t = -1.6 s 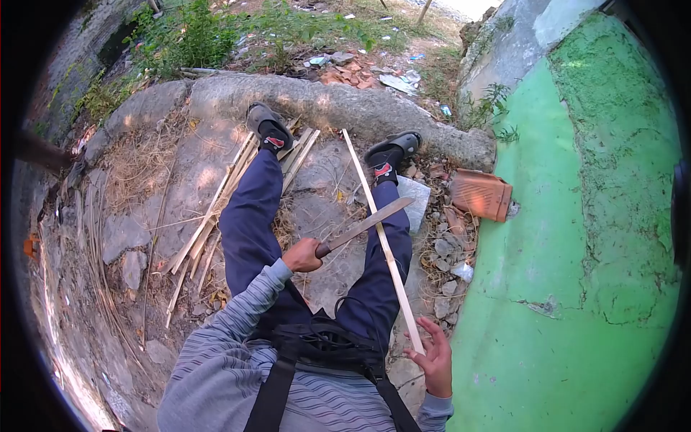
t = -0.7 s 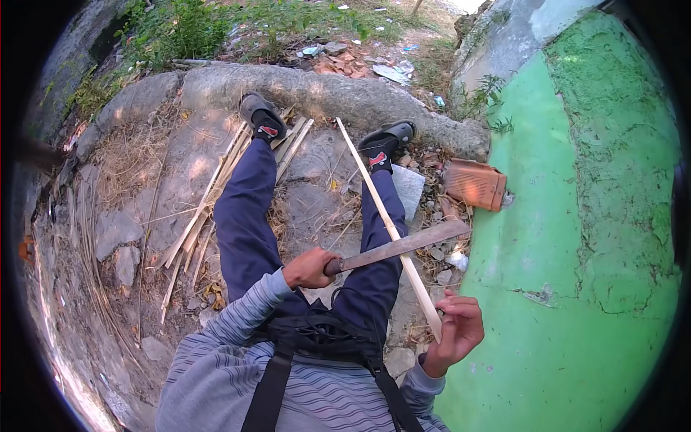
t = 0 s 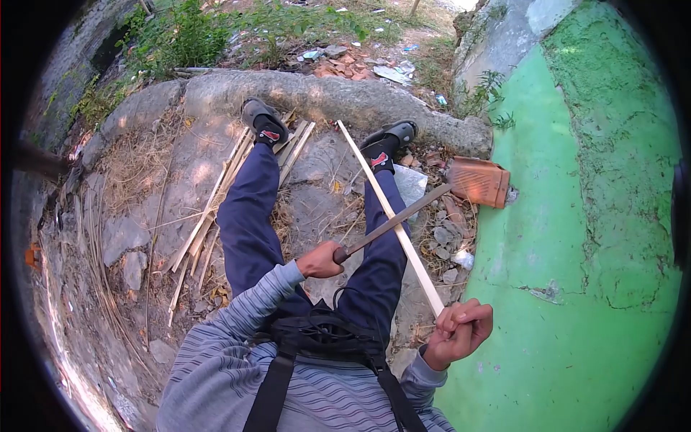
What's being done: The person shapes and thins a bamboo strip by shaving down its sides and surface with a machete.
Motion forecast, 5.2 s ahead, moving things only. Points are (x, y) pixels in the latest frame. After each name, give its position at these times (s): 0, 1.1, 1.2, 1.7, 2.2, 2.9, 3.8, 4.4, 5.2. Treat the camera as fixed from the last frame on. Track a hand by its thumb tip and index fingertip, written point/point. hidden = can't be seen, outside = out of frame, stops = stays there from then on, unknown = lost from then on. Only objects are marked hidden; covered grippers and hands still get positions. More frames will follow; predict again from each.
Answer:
machete with dark handle: (391, 224) (385, 211) (389, 212) (405, 226) (394, 209) (401, 216) (395, 209) (405, 218) (396, 207)
long pale bamboo strip: (396, 225) (387, 213) (393, 215) (398, 221) (393, 220) (391, 219) (385, 211) (389, 214) (384, 206)
left hand: (340, 270)/(332, 264) (339, 259)/(328, 254) (341, 257)/(331, 251) (350, 267)/(342, 261) (349, 259)/(343, 252) (350, 263)/(343, 256) (345, 255)/(337, 248) (348, 259)/(342, 251) (344, 253)/(335, 247)
right hand: (458, 310)/(459, 316) (465, 301)/(466, 311) (473, 300)/(475, 310) (478, 300)/(482, 309) (476, 301)/(479, 312) (479, 298)/(479, 311) (477, 293)/(478, 307) stops

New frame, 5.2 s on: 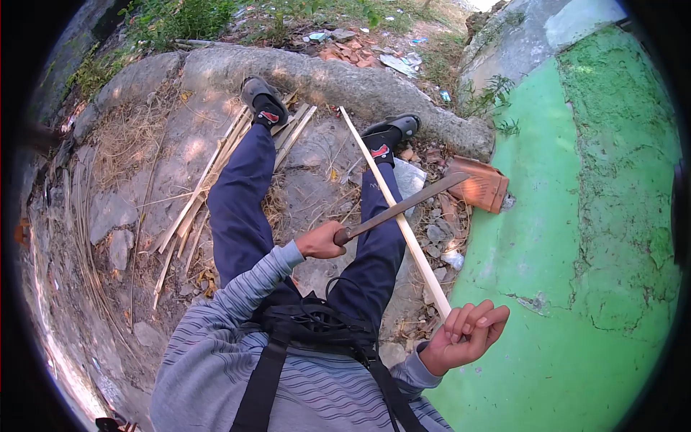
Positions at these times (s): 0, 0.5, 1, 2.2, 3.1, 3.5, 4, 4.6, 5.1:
machete with dark handle: (399, 207) (411, 215) (408, 220) (398, 190) (392, 167) (392, 167) (408, 174) (414, 171) (418, 176)
long pale bamboo strip: (398, 215) (406, 223) (433, 240) (413, 224) (422, 211) (418, 203) (422, 207) (411, 204) (406, 200)
left hand: (342, 250)/(334, 243) (357, 252)/(345, 245) (359, 267)/(347, 262) (348, 245)/(333, 242) (361, 231)/(348, 231) (360, 227)/(352, 226) (372, 236)/(359, 233) (373, 228)/(357, 227) (369, 228)/(356, 226)
right hand: (484, 309)/(481, 323) (485, 312)/(482, 325) (501, 342)/(473, 336) (467, 384)/(429, 353) (520, 331)/(476, 333) (525, 325)/(482, 332) (535, 318)/(497, 330) (536, 313)/(497, 327) (541, 309)/(503, 324)

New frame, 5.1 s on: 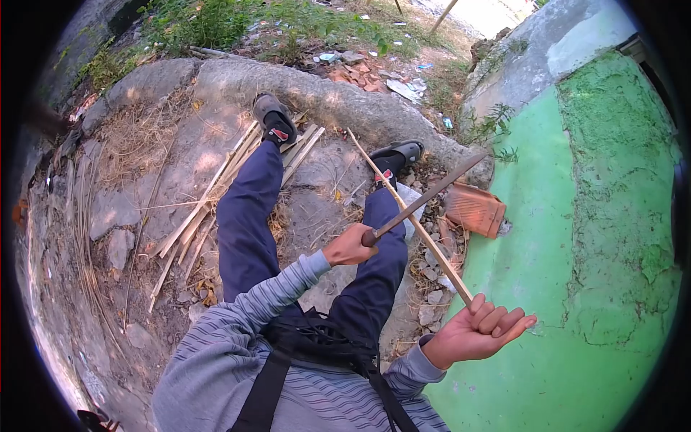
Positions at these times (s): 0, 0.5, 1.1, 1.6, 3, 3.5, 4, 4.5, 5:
machete with dark handle: (422, 201) (396, 183) (378, 172) (402, 201) (405, 211) (402, 239) (393, 229) (376, 205) (394, 221)
long pale bamboo strip: (415, 222) (409, 215) (406, 217) (422, 217) (410, 231) (388, 231) (387, 238) (379, 236) (387, 229)
left hand: (375, 248)/(362, 246) (363, 231)/(352, 230) (356, 220)/(346, 220) (359, 255)/(347, 252) (348, 271)/(337, 265) (320, 279)/(316, 269) (324, 274)/(315, 266) (328, 264)/(319, 258) (333, 268)/(322, 262)
right hand: (534, 319)/(499, 333) (532, 322)/(497, 334) (534, 318)/(499, 331) (555, 314)/(520, 324) (483, 342)/(452, 298) (377, 359)/(408, 340) (375, 353)/(406, 346) (381, 352)/(408, 346) (399, 346)/(419, 339)

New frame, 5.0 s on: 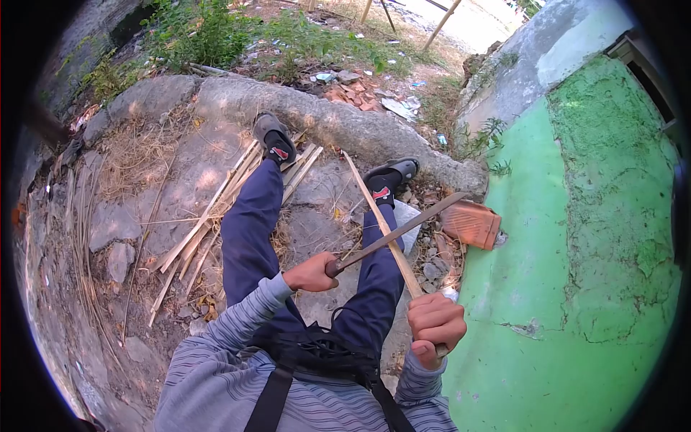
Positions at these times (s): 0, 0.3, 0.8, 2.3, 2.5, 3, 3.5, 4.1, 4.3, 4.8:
machete with dark handle: (394, 234) (376, 229) (373, 213) (307, 222) (308, 223) (315, 231) (324, 227) (379, 127) (372, 90) (328, 66)
long pale bamboo strip: (390, 239) (383, 235) (380, 231) (505, 273) (486, 297) (436, 302) (430, 287) (438, 174) (405, 174) (395, 141)
left hand: (337, 281)/(326, 275) (332, 280)/(322, 275) (335, 261)/(327, 259) (301, 264)/(294, 259) (299, 264)/(293, 258) (300, 269)/(296, 266) (302, 272)/(298, 269) (383, 154)/(384, 171) (388, 117)/(386, 129) (384, 109)/(371, 114)
right hand: (406, 344)/(423, 339) (394, 345)/(414, 341) (399, 348)/(419, 342) (557, 396)/(536, 397) (525, 371)/(515, 368) (437, 396)/(436, 388) (418, 385)/(407, 394) (424, 366)/(413, 372) (422, 369)/(412, 377) (433, 343)/(436, 337)

